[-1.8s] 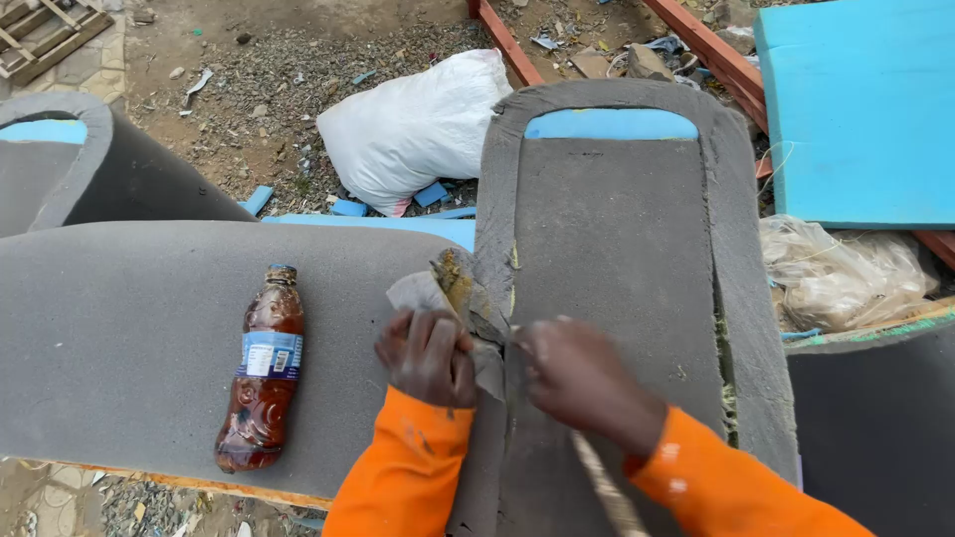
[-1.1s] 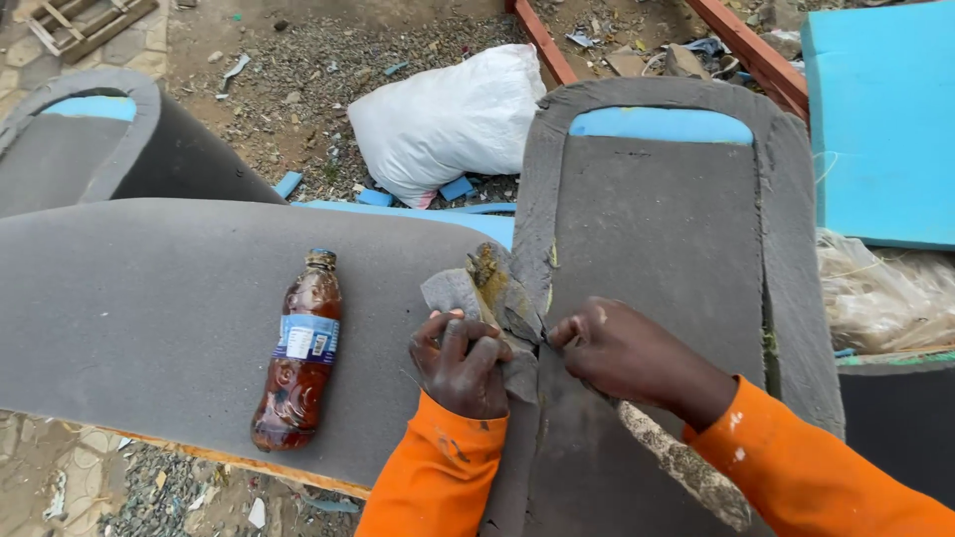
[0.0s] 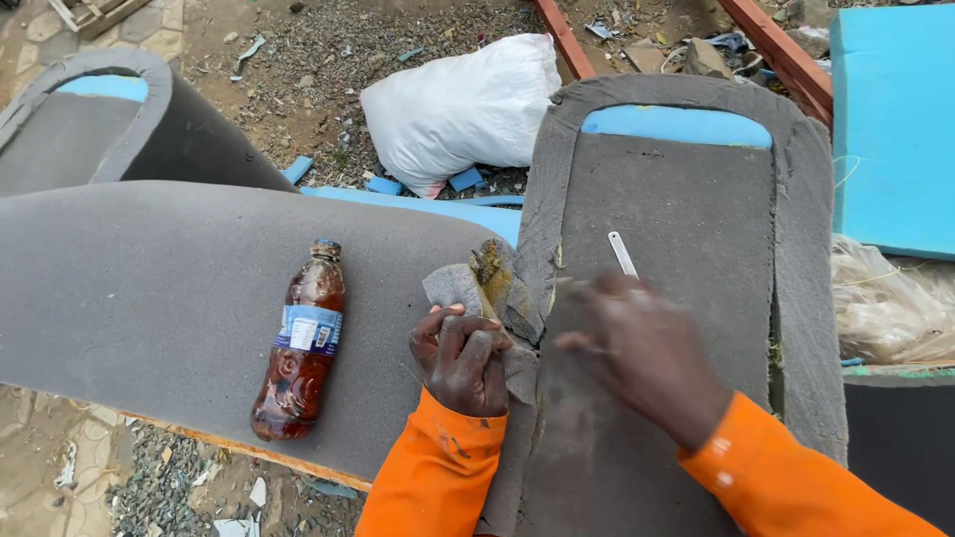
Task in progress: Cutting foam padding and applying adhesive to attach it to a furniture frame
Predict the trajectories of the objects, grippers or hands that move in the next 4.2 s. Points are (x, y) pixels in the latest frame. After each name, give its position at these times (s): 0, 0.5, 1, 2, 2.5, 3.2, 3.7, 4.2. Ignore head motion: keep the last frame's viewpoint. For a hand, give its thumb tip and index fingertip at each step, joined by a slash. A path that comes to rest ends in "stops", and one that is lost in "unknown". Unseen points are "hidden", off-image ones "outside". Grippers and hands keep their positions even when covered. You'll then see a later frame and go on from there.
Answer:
long hacksaw-blade knife with wrapped handle: (633, 277) (633, 277) (633, 277) (686, 380) (582, 352) (614, 345) (719, 338) (706, 318)
small grey foam scrap: (521, 313) (517, 306) (616, 347) hidden hidden hidden hidden hidden
left hand: (493, 332)/(507, 347) (489, 334)/(507, 347) (481, 335)/(499, 342) (498, 337)/(468, 295) (502, 338)/(468, 291) (512, 333)/(471, 286) (573, 335)/(539, 269) (541, 295)/(522, 286)
right hand: (560, 333)/(572, 304) (531, 325)/(540, 307) (623, 375)/(612, 341) (690, 428)/(687, 357) (630, 404)/(592, 352) (637, 397)/(612, 331) (708, 405)/(713, 334) (536, 376)/(554, 304)

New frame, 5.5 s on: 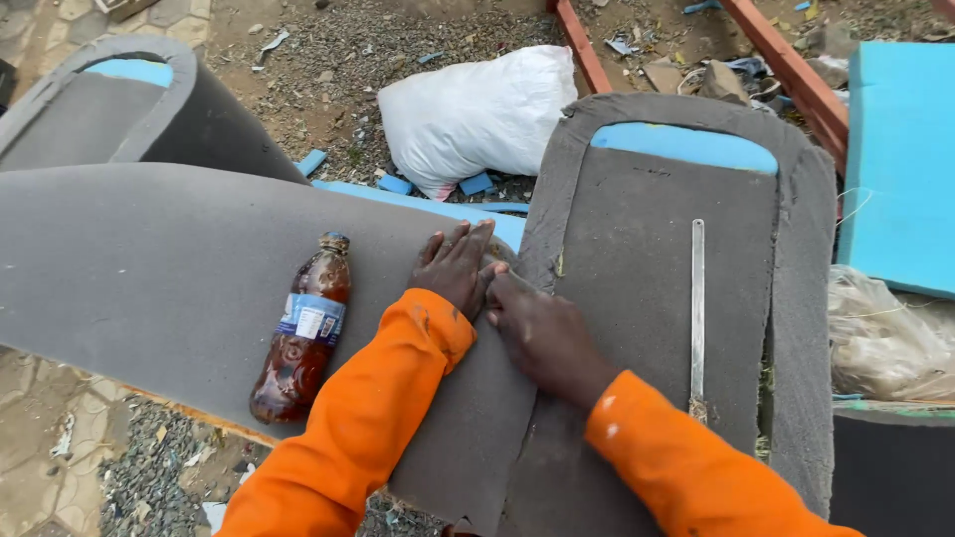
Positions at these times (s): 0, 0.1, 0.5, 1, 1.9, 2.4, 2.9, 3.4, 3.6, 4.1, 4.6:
left hand: (504, 269)/(489, 221) (511, 272)/(485, 217) (528, 361)/(455, 249) (526, 359)/(454, 255) (511, 385)/(488, 355) (491, 311)/(437, 259) (498, 311)/(462, 257) (494, 315)/(450, 260) (486, 317)/(434, 264) (468, 418)/(447, 362) (485, 407)/(452, 357)
right hand: (489, 312)/(492, 296) (508, 336)/(509, 308) (528, 352)/(488, 233) (521, 361)/(501, 245) (491, 332)/(484, 331) (470, 270)/(477, 249) (476, 269)/(499, 255) (531, 180)/(548, 186) (472, 253)/(491, 257) (482, 326)/(464, 291) (468, 360)/(454, 332)

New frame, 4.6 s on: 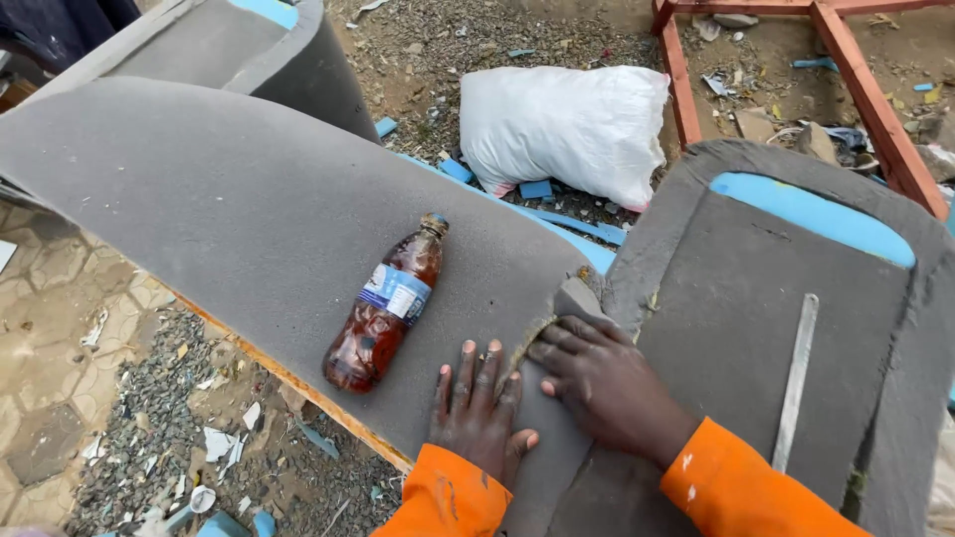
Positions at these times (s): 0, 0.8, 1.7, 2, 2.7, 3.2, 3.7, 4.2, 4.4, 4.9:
left hand: (538, 435)/(517, 376) (567, 356)/(557, 287) (562, 292)/(572, 254) (530, 257)/(529, 216) (468, 467)/(464, 442) (478, 496)/(477, 460) (473, 459)/(401, 406) (465, 456)/(402, 407) (496, 440)/(448, 377) (628, 408)/(637, 298)
right hand: (540, 386)/(528, 353) (569, 340)/(569, 304) (657, 304)/(715, 226) (538, 368)/(582, 287) (506, 436)/(506, 431) (505, 436)/(495, 431) (526, 362)/(601, 260) (516, 338)/(548, 265) (532, 336)/(568, 263) (696, 524)/(689, 450)

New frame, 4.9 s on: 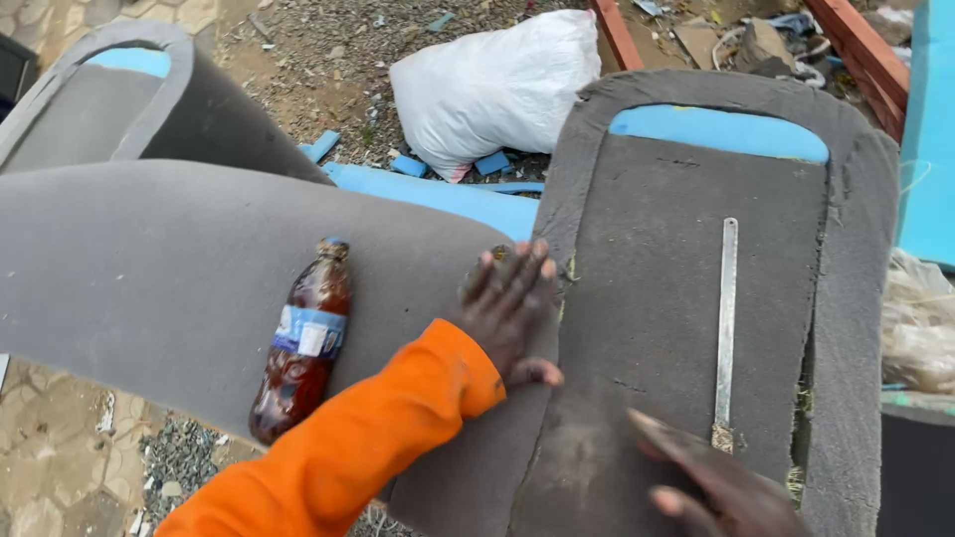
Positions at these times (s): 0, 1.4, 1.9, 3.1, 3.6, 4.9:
long hacksaw-blade knife with wrapped handle: (724, 373) (616, 440) (551, 446) (529, 494) outside (435, 512)
left hand: (560, 380)/(547, 265) (557, 392)/(526, 291) (565, 347)/(539, 262) (549, 329)/(529, 250) (548, 330)/(526, 248) (558, 324)/(527, 240)
right hand: (633, 486)/(620, 410) outside/(628, 468) (558, 526)/(560, 475) outside/(540, 506) outside/(531, 534) outside/(443, 518)

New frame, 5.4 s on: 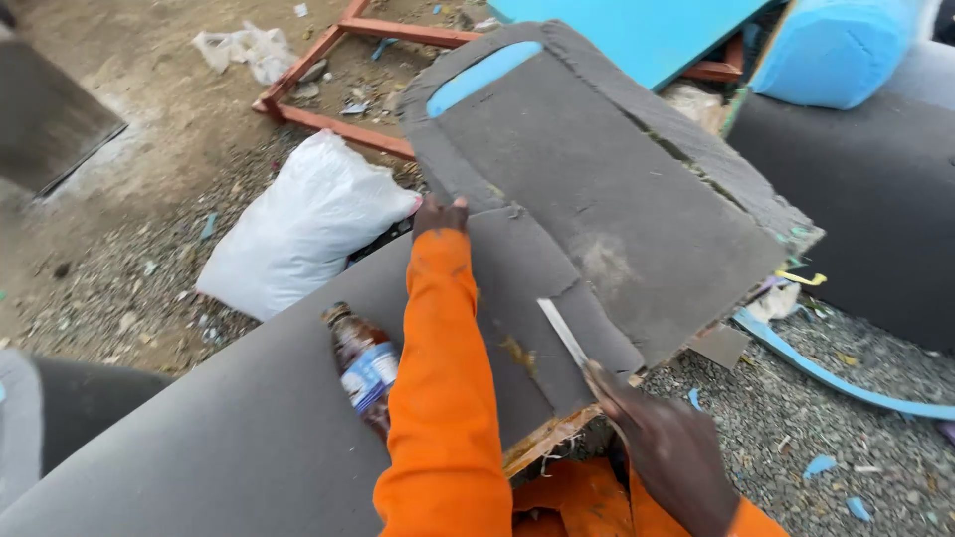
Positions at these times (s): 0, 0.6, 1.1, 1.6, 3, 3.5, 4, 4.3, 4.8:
long hacksaw-blade knife with wrapped handle: (582, 358) (574, 351) (542, 325) (517, 309) (477, 343) (615, 409) (622, 308) (660, 342) (654, 331)
flat grey foam offcut: (528, 260) (528, 260) (528, 260) (528, 260) (481, 268) (477, 273) (276, 361) (292, 363) (292, 363)
left hand: (461, 210)/(458, 210) (475, 215)/(447, 211) (473, 212)/(447, 208) (465, 211)/(440, 208) (403, 171)/(414, 169) (447, 243)/(456, 219) (440, 331)/(412, 277) (584, 312)/(511, 277) (577, 309)/(505, 276)
right hand: (620, 394)/(591, 356) (606, 385)/(583, 351) (573, 364)/(553, 343) (532, 333)/(528, 326) (516, 377)/(511, 382) (713, 459)/(682, 431) (680, 355)/(682, 369) (726, 396)/(733, 417) (713, 368)/(725, 392)

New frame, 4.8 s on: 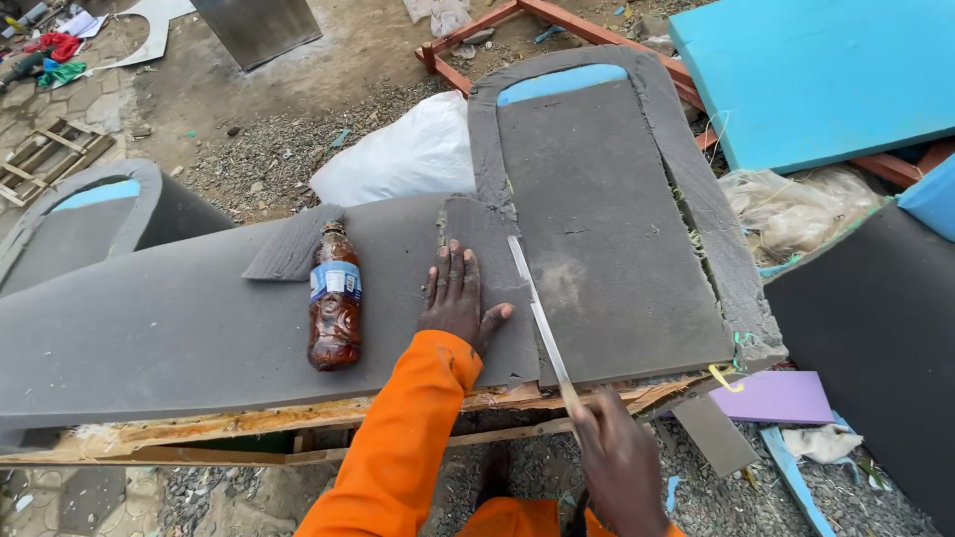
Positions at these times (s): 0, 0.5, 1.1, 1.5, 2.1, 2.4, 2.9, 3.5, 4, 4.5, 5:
long hacksaw-blade knife with wrapped handle: (552, 351) (538, 331) (501, 304) (515, 347) (513, 293) (518, 358) (503, 327) (495, 304) (484, 309) (481, 336) (476, 345)
left hand: (512, 307)/(469, 254) (510, 307)/(468, 256) (506, 294)/(476, 245) (508, 295)/(475, 243) (506, 293)/(477, 244) (507, 292)/(479, 244) (501, 289)/(471, 242) (464, 275)/(456, 237) (459, 277)/(452, 242) (459, 274)/(448, 241) (448, 271)/(441, 242)
right hand: (581, 404)/(584, 431) (559, 389)/(565, 419) (505, 357)/(512, 335) (525, 403)/(532, 382) (530, 351)/(532, 340) (539, 422)/(544, 397) (520, 391)/(524, 377) (514, 355)/(515, 339) (497, 366)/(504, 350) (502, 401)/(503, 377) (494, 405)/(494, 380)

